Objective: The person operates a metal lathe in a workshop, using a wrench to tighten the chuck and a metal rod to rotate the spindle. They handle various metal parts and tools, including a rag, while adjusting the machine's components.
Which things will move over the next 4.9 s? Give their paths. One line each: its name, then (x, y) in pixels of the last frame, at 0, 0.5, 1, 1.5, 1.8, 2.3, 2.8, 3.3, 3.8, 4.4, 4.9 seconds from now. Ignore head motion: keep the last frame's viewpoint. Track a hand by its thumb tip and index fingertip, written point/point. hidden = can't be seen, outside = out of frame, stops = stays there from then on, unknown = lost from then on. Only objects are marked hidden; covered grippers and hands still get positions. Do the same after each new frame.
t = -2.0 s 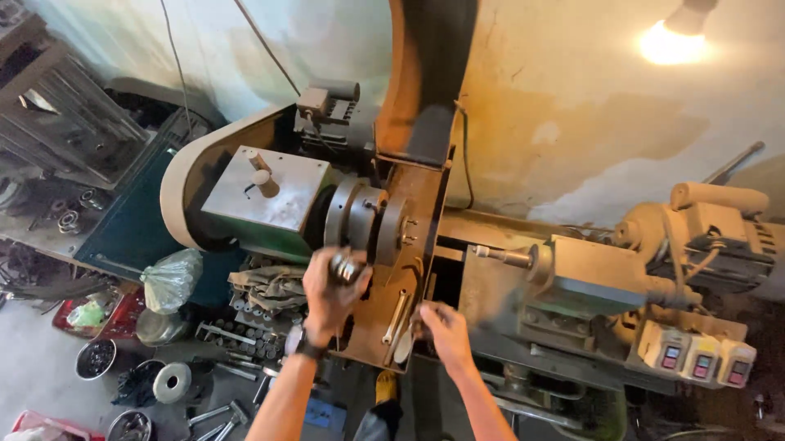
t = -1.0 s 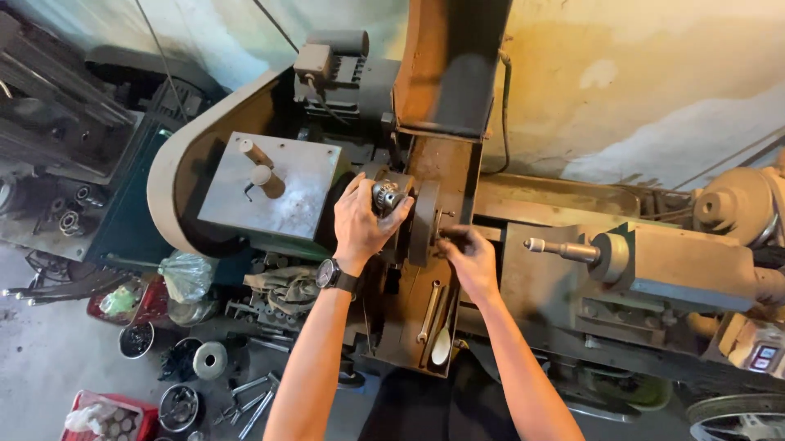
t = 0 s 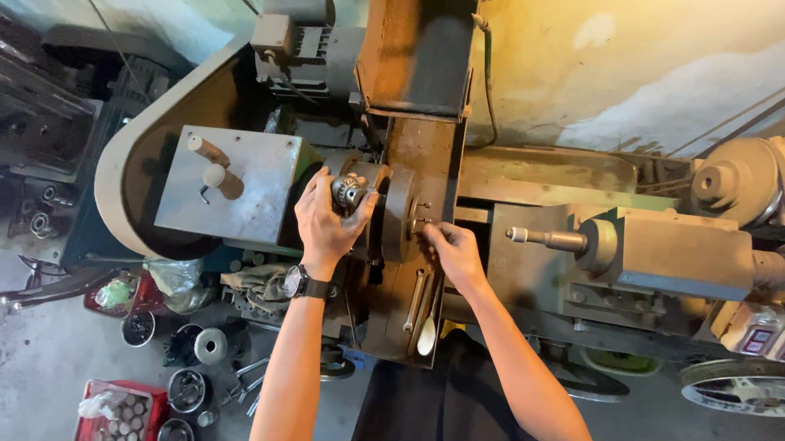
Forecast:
right hand: (431, 227)/(426, 232) (423, 232)/(419, 234) (420, 239)/(418, 227) (434, 234)/(433, 227) (421, 217)/(419, 216) (425, 221)/(424, 214) (426, 221)/(425, 217) (426, 218)/(425, 218) (426, 220)/(424, 217) (430, 199)/(426, 205) (423, 204)/(420, 209)

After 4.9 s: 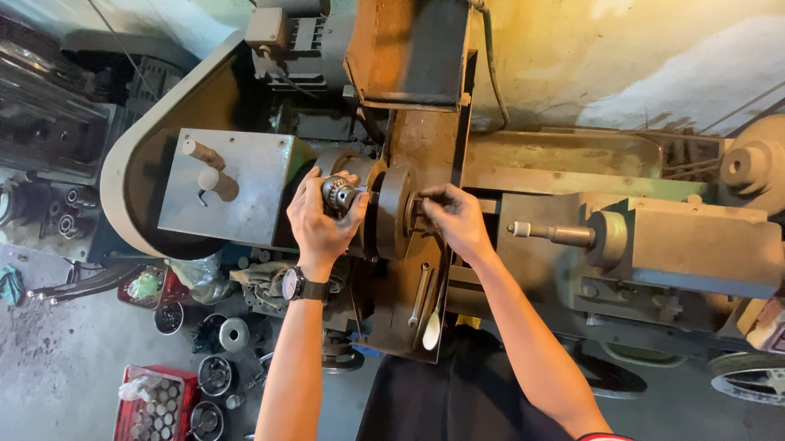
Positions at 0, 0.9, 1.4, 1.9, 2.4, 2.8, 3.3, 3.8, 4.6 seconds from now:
steel connecting rod: (336, 195) (335, 196) (336, 196) (336, 198) (337, 198) (335, 198) (343, 201) (407, 324) (306, 322)
short shiny steel pin: (343, 196) (342, 197) (343, 198) (343, 200) (343, 202) (339, 203) (341, 208) (418, 327) (312, 299)
round clamp plate with holes: (410, 214) (410, 214) (410, 214) (412, 217) (419, 292) (403, 283) (396, 294) (387, 309) (387, 309)
left hand: (365, 192)/(341, 183) (366, 193)/(341, 182) (367, 194)/(341, 181) (367, 196)/(340, 185) (366, 195)/(338, 185) (366, 197)/(335, 186) (371, 203)/(338, 186) (422, 340)/(408, 301) (300, 314)/(318, 330)
right hand: (427, 200)/(425, 205) (432, 198)/(428, 200) (431, 198)/(428, 207) (412, 240)/(419, 199) (402, 306)/(419, 268) (403, 305)/(422, 274) (418, 294)/(413, 284) (437, 337)/(441, 303) (334, 298)/(338, 276)

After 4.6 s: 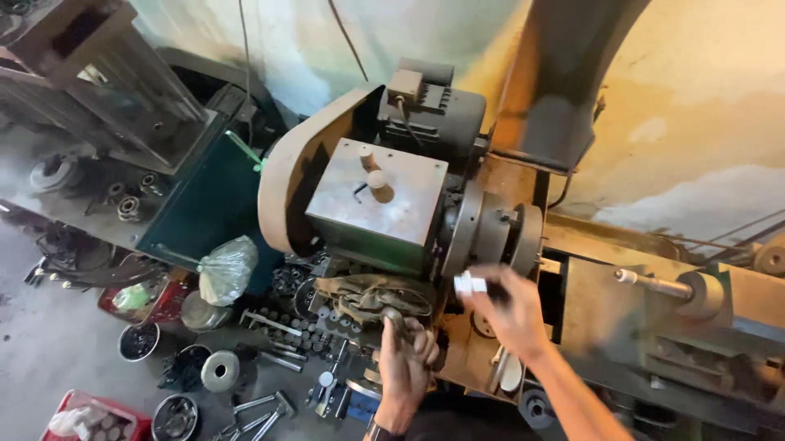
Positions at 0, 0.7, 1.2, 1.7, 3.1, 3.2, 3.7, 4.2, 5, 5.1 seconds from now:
steel connecting rod: (402, 328) (506, 355) (545, 334) (408, 309) (338, 217) stops
short shiny steel pin: (470, 284) (384, 210) stops
dirty gray-brown rag: (372, 298) (372, 298) (372, 298) (372, 298) (597, 402) (629, 413) (705, 398) (548, 334) (523, 301) (527, 301)
round lathe chuck with faceplate: (491, 235) (491, 235) (491, 235) (491, 235) (491, 235) (491, 235) (491, 235) (491, 235) (417, 231) (430, 229)
left hand: (394, 321)/(414, 337) (526, 362)/(530, 369) (541, 342)/(540, 351) (423, 315)/(424, 317) (527, 363)/(524, 293) (574, 366)/(584, 318) (757, 380)/(744, 359) (513, 383)/(506, 381) (427, 181)/(403, 179) (432, 182)/(410, 176)
right hand: (464, 295)/(466, 277) (498, 285)/(503, 275) (580, 267)/(580, 264) (495, 290)/(504, 261) (659, 374)/(646, 366) (691, 385)/(672, 375) (695, 439)/(673, 418) (517, 332)/(524, 303) (494, 307)/(498, 265) (502, 313)/(504, 274)

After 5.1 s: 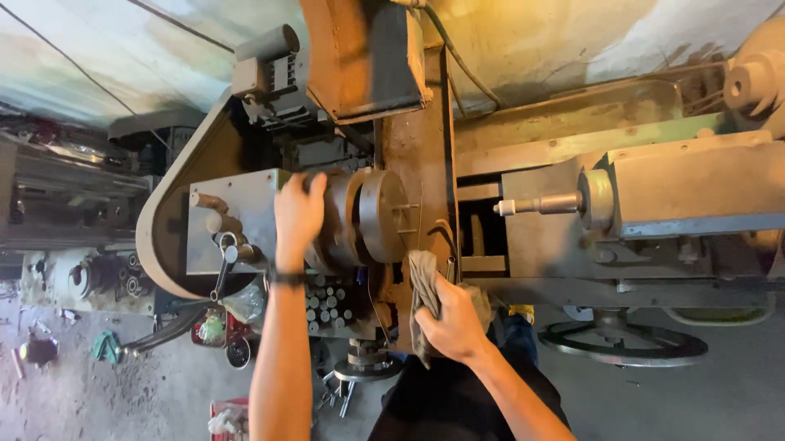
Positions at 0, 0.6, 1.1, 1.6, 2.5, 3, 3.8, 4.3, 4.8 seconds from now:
steel connecting rod: (224, 265) (224, 265) (224, 265) (224, 265) (247, 285) (279, 334) (325, 402) (327, 400) (438, 354)
dirty gray-brown rag: (429, 298) (412, 278) (428, 285) (404, 275) (444, 392) outside (101, 399) (273, 317) (264, 325)
round lathe chuck with faceplate: (355, 219) (353, 224) (352, 217) (353, 232) (327, 255) stops
left hand: (321, 179)/(305, 177) (328, 169)/(317, 177) (318, 215)/(297, 201) (320, 192)/(306, 187) (247, 307)/(234, 299) (370, 403)/(363, 392) (338, 409)/(333, 395) (341, 412)/(339, 389) (425, 361)/(452, 375)
right hand: (421, 308)/(416, 261) (397, 295)/(403, 236) (416, 300)/(419, 252) (395, 291)/(396, 242) (481, 397)/(480, 350) outside/(206, 431) (118, 409)/(90, 390) (300, 330)/(280, 316) (446, 302)/(440, 294)

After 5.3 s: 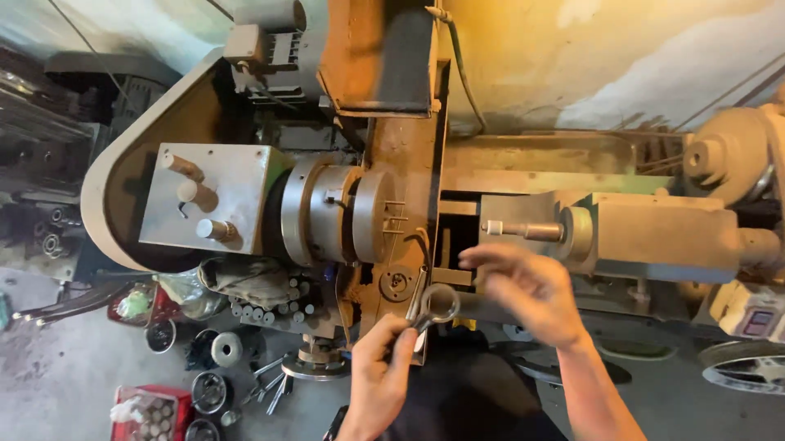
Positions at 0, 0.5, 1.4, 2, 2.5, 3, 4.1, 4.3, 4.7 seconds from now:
steel connecting rod: (428, 315) (416, 302) (424, 297) (411, 233) (390, 212) (384, 189) (389, 194) (385, 196) (381, 193)
round clamp plate with holes: (396, 283) (396, 283) (396, 283) (396, 283) (396, 283) (391, 277) (420, 199) (406, 201) (401, 204)
left hand: (415, 331)/(417, 335) (403, 320)/(406, 326) (419, 316)/(416, 290) (391, 250)/(404, 226) (392, 214)/(390, 199) (393, 198)/(390, 186) (396, 201)/(395, 187) (393, 202)/(391, 188) (390, 200)/(388, 189)
right hand: (491, 283)/(479, 252) (439, 310)/(423, 270) (437, 310)/(426, 278) (419, 242)/(424, 211) (399, 226)/(405, 201) (392, 295)/(396, 255) (411, 225)/(419, 184) (397, 228)/(408, 184) (401, 278)/(403, 262)

